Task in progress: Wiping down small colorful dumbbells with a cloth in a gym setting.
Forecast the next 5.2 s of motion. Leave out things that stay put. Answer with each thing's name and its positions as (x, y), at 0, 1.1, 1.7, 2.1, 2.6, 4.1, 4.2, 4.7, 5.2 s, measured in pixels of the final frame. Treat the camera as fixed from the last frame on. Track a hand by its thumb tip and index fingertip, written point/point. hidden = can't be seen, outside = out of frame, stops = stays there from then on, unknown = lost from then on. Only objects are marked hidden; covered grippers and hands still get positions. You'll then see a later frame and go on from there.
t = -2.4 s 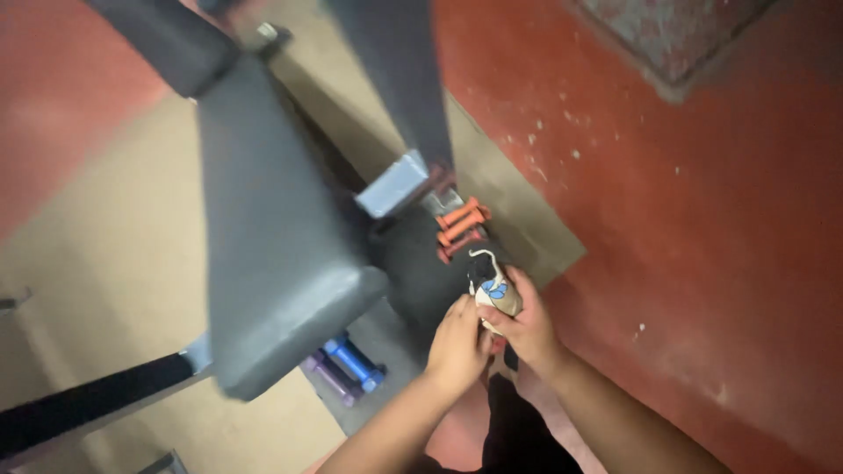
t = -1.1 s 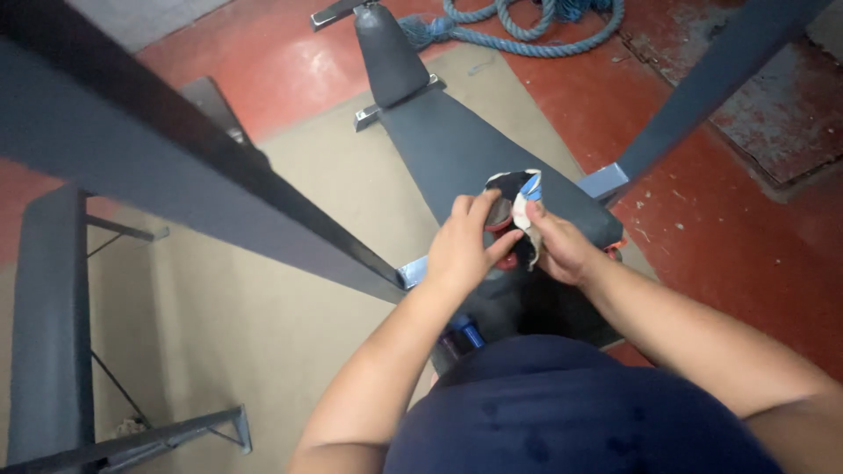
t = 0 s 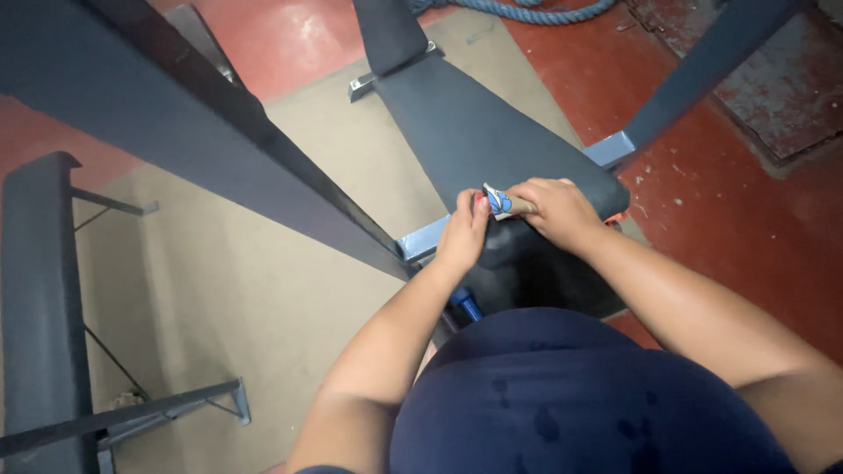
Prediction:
beige and black cloth: (506, 203) (508, 218) (507, 209) (506, 209) (505, 207) (521, 178) (550, 159) (574, 177) (541, 206)
right hand: (524, 217)/(507, 196) (507, 225)/(501, 195) (506, 216)/(501, 189) (508, 220)/(501, 193) (510, 224)/(503, 193) (525, 180)/(524, 172) (551, 160)/(545, 161) (583, 175)/(574, 167) (537, 240)/(543, 178)

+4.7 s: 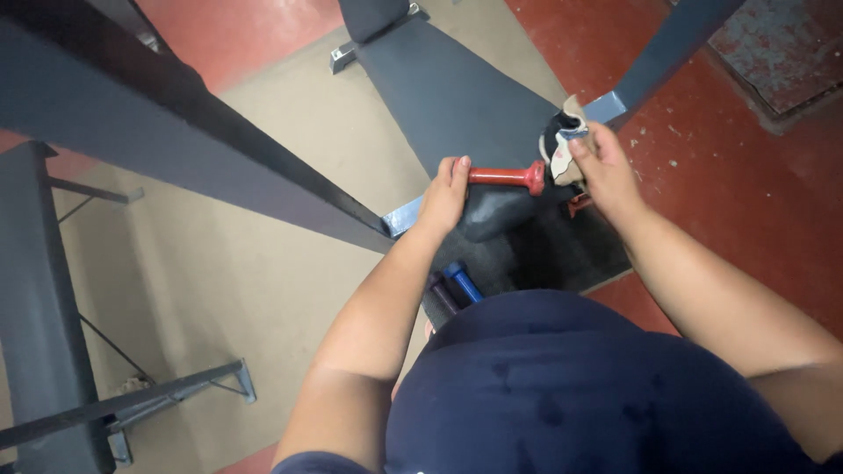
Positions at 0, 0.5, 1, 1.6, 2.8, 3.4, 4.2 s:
beige and black cloth: (564, 142) (529, 174) (527, 177) (528, 177) (527, 180) (522, 166) (614, 96)
red dumbbell: (499, 176) (498, 174) (496, 175) (498, 176) (496, 177) (491, 172) (559, 152)
left hand: (464, 157)/(460, 160) (465, 156)/(465, 164) (466, 158)/(463, 163) (465, 159)/(462, 163) (464, 159)/(461, 166) (456, 155)/(472, 172) (547, 177)/(548, 176)
right hand: (573, 140)/(564, 132) (526, 210)/(531, 144) (522, 204)/(532, 150) (523, 204)/(531, 152) (521, 207)/(527, 156) (516, 196)/(524, 139) (643, 99)/(586, 104)

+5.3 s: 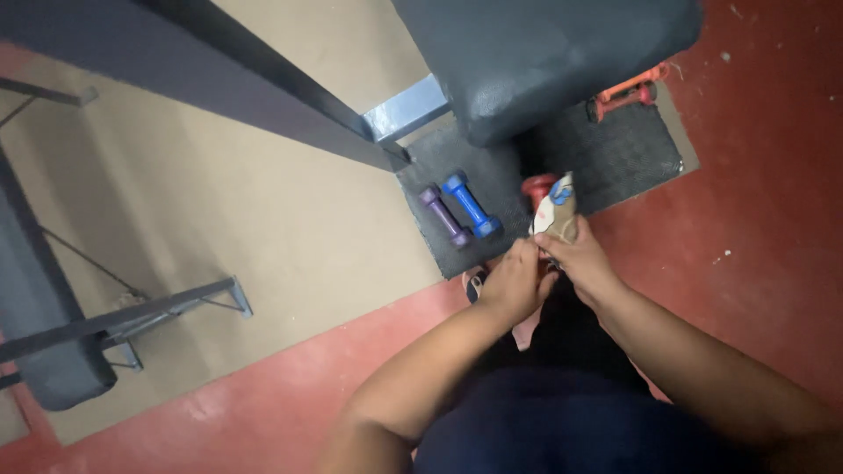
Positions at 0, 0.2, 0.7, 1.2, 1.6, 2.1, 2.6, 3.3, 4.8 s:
beige and black cloth: (557, 213) (520, 227) (486, 211) (520, 225) (612, 159) (704, 123) (706, 112) (822, 39) (574, 21)
red dumbbell: (540, 204) (508, 223) (483, 213) (503, 204) stops
worn dark red dumbbell: (623, 101) (623, 101) (623, 101) (623, 101) (623, 101) (623, 101) (613, 128) outside (561, 73)
left hand: (551, 275)/(536, 244) (514, 291)/(505, 248) (488, 278)/(480, 246) (506, 233)/(497, 222) (618, 181)/(609, 175) (659, 128)/(648, 109) (616, 143)/(616, 118) (834, 45)/(832, 15) (545, 78)/(527, 47)
right hand: (540, 232)/(552, 213) (514, 247)/(519, 232) (492, 227)/(491, 204) (528, 218)/(514, 223) (636, 187)/(603, 203) (728, 96)/(690, 109) (727, 85)/(687, 103) outside/(810, 14) (577, 60)/(559, 29)

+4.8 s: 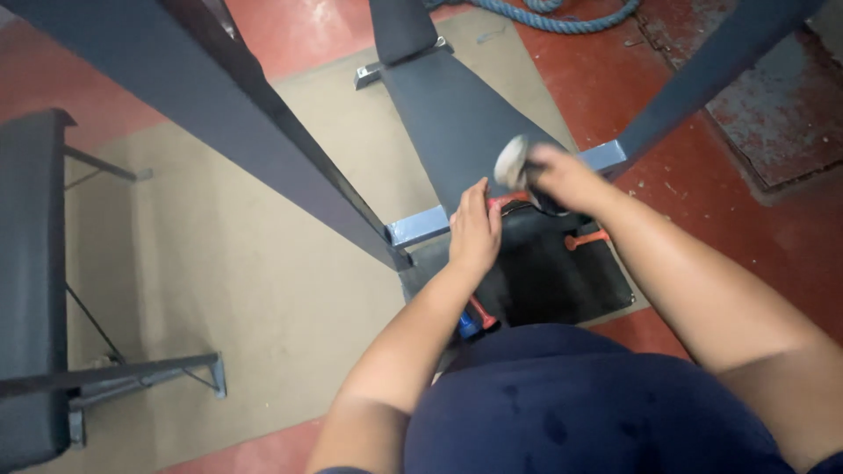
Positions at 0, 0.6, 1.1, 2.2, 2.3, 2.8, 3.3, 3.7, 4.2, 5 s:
beige and black cloth: (522, 169) (520, 167) (531, 185) (559, 179) (559, 180) (550, 171) (559, 180) (560, 166) (574, 159) (607, 219)
worn dark red dumbbell: (511, 201) (533, 189) hidden (550, 175) (549, 175) (543, 174) (534, 174) (531, 174) (549, 186) (578, 198)
left hand: (499, 204)/(487, 181) (525, 202)/(500, 175) (519, 194)/(510, 188) (527, 189)/(515, 179) (528, 191)/(515, 180) (538, 198)/(515, 165) (526, 199)/(511, 174) (518, 196)/(502, 174) (559, 219)/(546, 199) (585, 229)/(565, 210)
right hand: (526, 195)/(512, 172) (528, 170)/(526, 159) (536, 208)/(519, 176) (564, 223)/(538, 190) (581, 216)/(546, 181) (577, 192)/(545, 162) (591, 204)/(551, 171) (601, 185)/(560, 156) (583, 183)/(575, 158) (595, 222)/(584, 211)

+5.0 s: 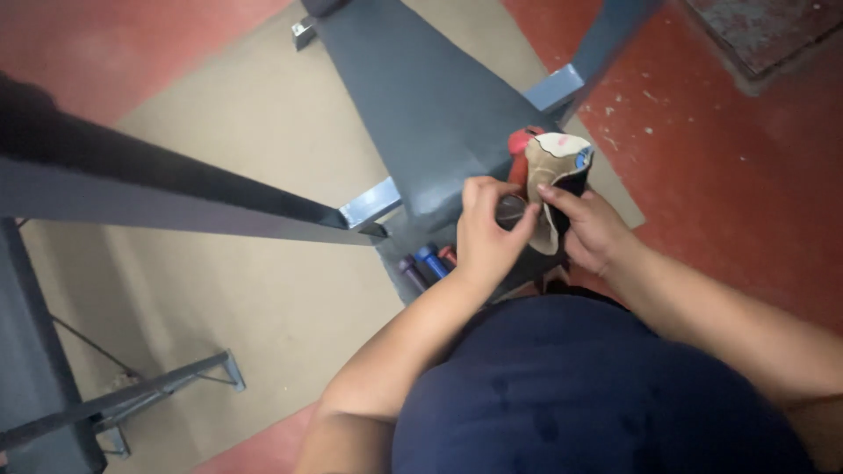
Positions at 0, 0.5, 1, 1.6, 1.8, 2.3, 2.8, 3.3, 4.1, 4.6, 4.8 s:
beige and black cloth: (556, 182) (616, 208) (584, 231) (501, 239) (523, 229) (592, 185) (640, 146) (647, 137) (661, 75) (574, 86) (570, 89)
worn dark red dumbbell: (518, 175) (588, 190) (574, 228) (497, 223) (508, 223) stops
orange dumbbell: (580, 178) (580, 178) (580, 178) (580, 178) (580, 178) (580, 178) (639, 86) (636, 100) (675, 57) (707, 68) (699, 74)
left hand: (532, 203)/(509, 187) (604, 214)/(581, 200) (605, 271)/(605, 246) (528, 279)/(522, 258) (527, 276)/(518, 257) (600, 203)/(591, 201) (572, 168)/(567, 148) (586, 179)/(573, 180) (541, 127)/(531, 114) (560, 138)/(550, 124) (558, 139)/(546, 125)
right hand: (544, 188)/(533, 176) (614, 198)/(598, 195) (575, 237)/(570, 237) (508, 245)/(508, 235) (524, 236)/(522, 228) (621, 194)/(618, 202) (667, 115)/(629, 133) (680, 107)/(640, 124) (726, 35)/(661, 46) (595, 142)/(562, 107) (583, 128)/(564, 88)

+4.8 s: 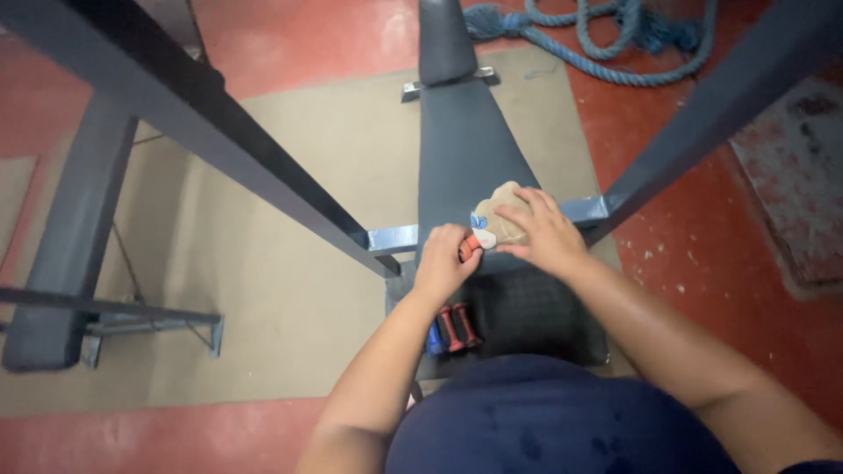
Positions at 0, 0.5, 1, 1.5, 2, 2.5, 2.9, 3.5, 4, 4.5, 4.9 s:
beige and black cloth: (499, 216) (483, 216) (448, 220) (474, 204) (454, 215) (491, 215) (471, 224) (476, 197) (539, 172) (503, 216) (485, 207)
orange dumbbell: (485, 236) (459, 228) (461, 220) (462, 211) (471, 209) (463, 213) (464, 216) (464, 216) (471, 213) (481, 194) (472, 214)
left hand: (478, 253)/(469, 236) (452, 233)/(443, 219) (446, 224)/(444, 212) (458, 229)/(445, 199) (462, 242)/(448, 226) (461, 231)/(441, 221) (456, 219)/(448, 220) (450, 206)/(443, 211) (455, 206)/(440, 209) (457, 205)/(474, 232) (473, 228)/(461, 226)
right hand: (503, 252)/(492, 213) (482, 233)/(491, 213) (459, 242)/(447, 203) (470, 224)/(473, 205) (480, 239)/(456, 209) (518, 244)/(489, 206) (477, 256)/(463, 206) (468, 218)/(477, 204) (526, 171)/(527, 166) (489, 213)/(510, 182) (472, 217)/(480, 181)

